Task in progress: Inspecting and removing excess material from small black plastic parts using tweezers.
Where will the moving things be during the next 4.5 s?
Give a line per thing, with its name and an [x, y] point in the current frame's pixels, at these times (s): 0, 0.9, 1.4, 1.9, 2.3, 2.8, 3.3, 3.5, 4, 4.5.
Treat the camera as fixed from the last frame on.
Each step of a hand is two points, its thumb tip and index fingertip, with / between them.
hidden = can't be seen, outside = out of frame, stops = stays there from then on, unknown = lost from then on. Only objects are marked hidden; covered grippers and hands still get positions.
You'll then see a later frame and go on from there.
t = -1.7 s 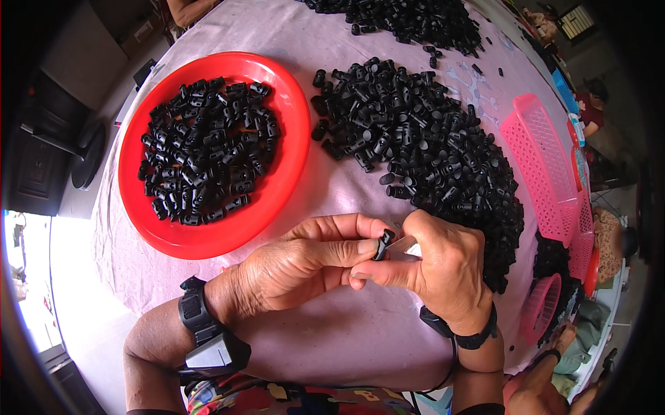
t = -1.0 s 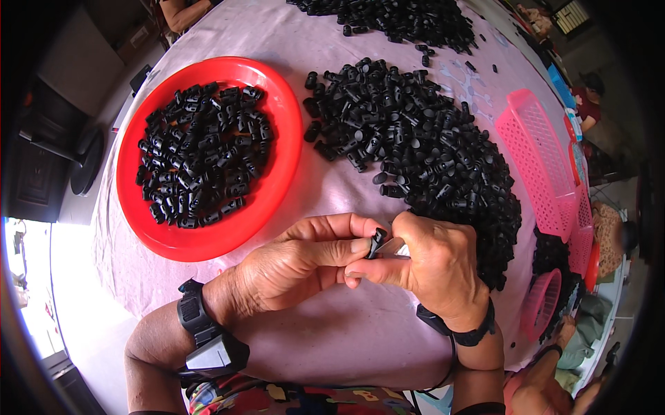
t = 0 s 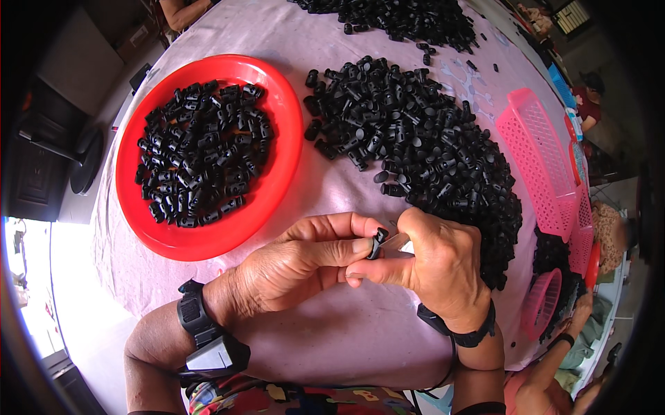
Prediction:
small metal blade with white handle: [400, 244] [397, 247] [397, 247] [418, 254] [426, 259] [406, 245] stops
left hand: [365, 244]/[379, 230] [368, 243]/[381, 230] [367, 242]/[379, 230] [356, 216]/[375, 217] [365, 227]/[382, 233] [362, 232]/[388, 227] stops
right hand: [354, 275]/[413, 248] [356, 273]/[410, 250] [358, 270]/[410, 248] [381, 250]/[390, 224] [391, 257]/[385, 225] [357, 278]/[410, 244] [355, 275]/[407, 242] [355, 275]/[408, 242] [356, 274]/[412, 245] [356, 274]/[413, 245]

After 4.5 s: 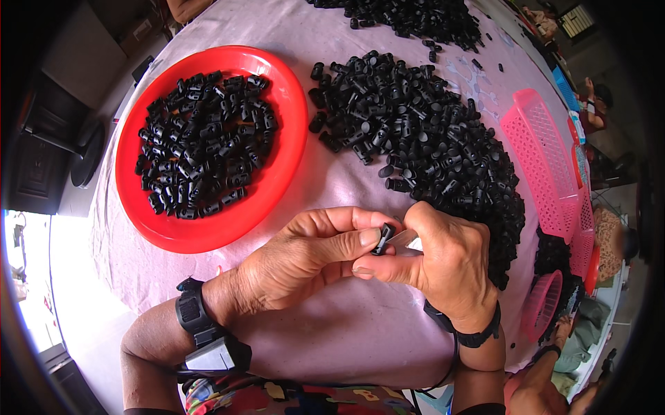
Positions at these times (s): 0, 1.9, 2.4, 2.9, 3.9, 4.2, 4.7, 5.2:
small metal blade with white handle: [408, 241] [406, 242] [407, 243] [422, 240] [432, 238] [434, 234] [439, 239] [456, 225]
small black plastic part: [382, 239] [382, 240] [382, 240] [376, 231] [381, 245] [386, 241] [386, 242] [386, 224]
right hand: [359, 269]/[418, 241] [358, 271]/[416, 242] [358, 272]/[415, 242] [375, 251]/[406, 226] [394, 238]/[390, 226] [398, 231]/[396, 225] [396, 232]/[392, 225] [416, 214]/[411, 200]

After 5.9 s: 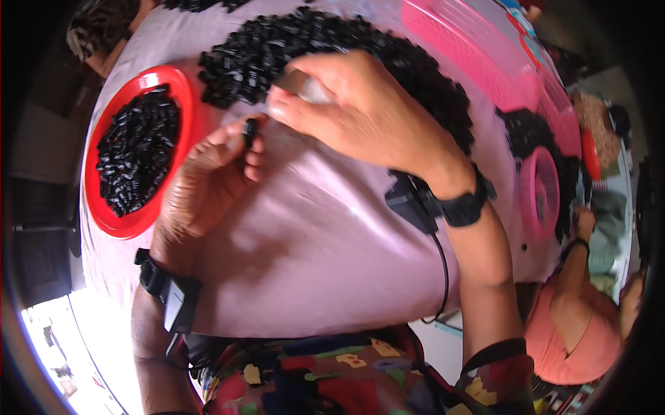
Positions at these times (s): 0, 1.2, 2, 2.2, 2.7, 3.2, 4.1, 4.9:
small metal blade with white handle: [306, 87] [334, 71] [343, 63] [344, 66] [347, 85] [368, 113] [364, 176] [322, 131]
small black plastic part: [249, 132] [226, 120] [228, 120] [231, 120] [237, 137] [262, 146] [313, 186] [278, 151]
left hand: [232, 139]/[261, 119] [209, 137]/[234, 110] [207, 139]/[231, 111] [208, 137]/[232, 110] [218, 141]/[245, 122] [248, 150]/[273, 136] [297, 194]/[315, 186] [262, 164]/[284, 148]
right hand: [280, 102]/[300, 104] [339, 104]/[331, 91] [348, 92]/[343, 80] [348, 94]/[343, 81] [341, 105]/[346, 101] [346, 128]/[352, 128] [330, 193]/[313, 173] [289, 151]/[274, 137]

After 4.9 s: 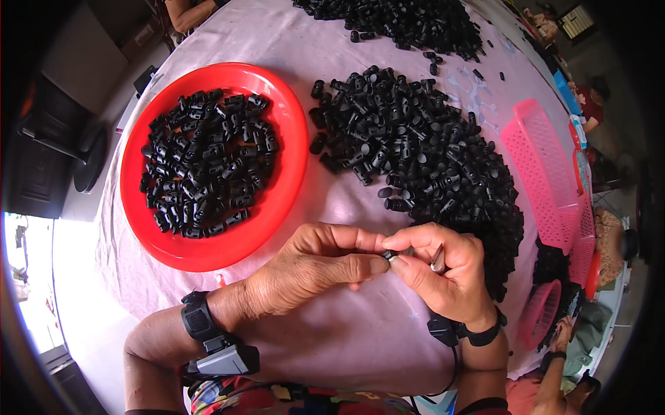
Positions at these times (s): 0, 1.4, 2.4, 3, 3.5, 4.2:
small metal blade with white handle: [437, 259] [444, 263] [412, 267] stops
right hand: [399, 259]/[392, 241] [403, 261]/[397, 245] [367, 292]/[413, 267] [367, 292]/[414, 265] [366, 293]/[416, 264] [365, 297]/[420, 270]

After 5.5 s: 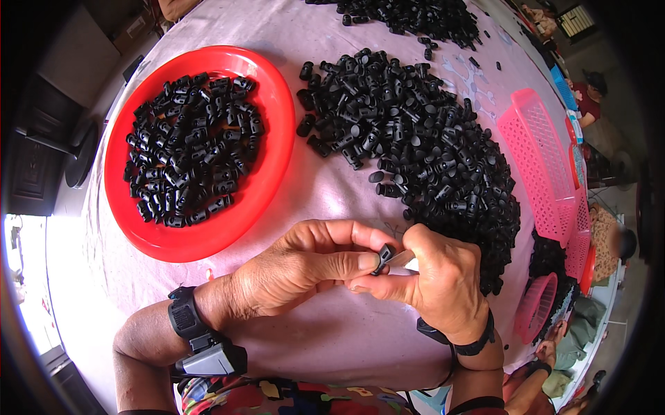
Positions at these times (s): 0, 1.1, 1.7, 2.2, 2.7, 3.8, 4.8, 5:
small metal blade with white handle: [405, 261] [426, 276] [429, 291] [404, 319] [418, 265] [405, 261] stops
small black plastic part: [382, 259] [375, 257] [376, 253] [382, 240] [378, 250] [383, 258] stops
left hand: [372, 260]/[394, 246] [362, 237]/[383, 237] [364, 252]/[388, 226] [366, 249]/[390, 227] [362, 246]/[391, 228] [373, 254]/[400, 239] stops
right hand: [356, 289]/[415, 262] [383, 263]/[392, 244] [374, 273]/[390, 237] [395, 269]/[384, 255] [364, 281]/[405, 259] [361, 283]/[409, 257] stops

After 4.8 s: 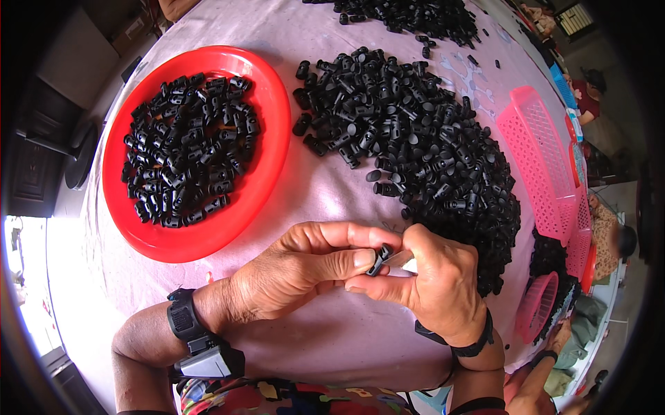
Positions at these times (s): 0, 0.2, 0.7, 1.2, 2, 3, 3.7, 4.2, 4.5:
small metal blade with white handle: [403, 261] [402, 262] [415, 276] [423, 283] [431, 276] [459, 254] [476, 242] [433, 257] [429, 265]
small black plastic part: [379, 259] [380, 259] [376, 257] [379, 255] [379, 254] [320, 216] hidden hidden hidden
small black plastic part: [373, 175] [373, 175] [373, 175] [373, 175] [373, 175] hidden hidden [382, 232] [380, 241]
left hand: [370, 256]/[396, 240] [372, 257]/[396, 241] [365, 249]/[387, 238] [374, 271]/[390, 248] [370, 273]/[396, 244] [312, 241]/[313, 211] [362, 182]/[376, 152] [370, 227]/[387, 211] [369, 236]/[387, 217]
right hand: [355, 290]/[408, 260] [356, 287]/[408, 259] [359, 281]/[390, 233] [373, 277]/[384, 236] [377, 275]/[391, 232] [409, 251]/[433, 209] [441, 223]/[449, 209] [395, 253]/[402, 234] [386, 261]/[396, 242]

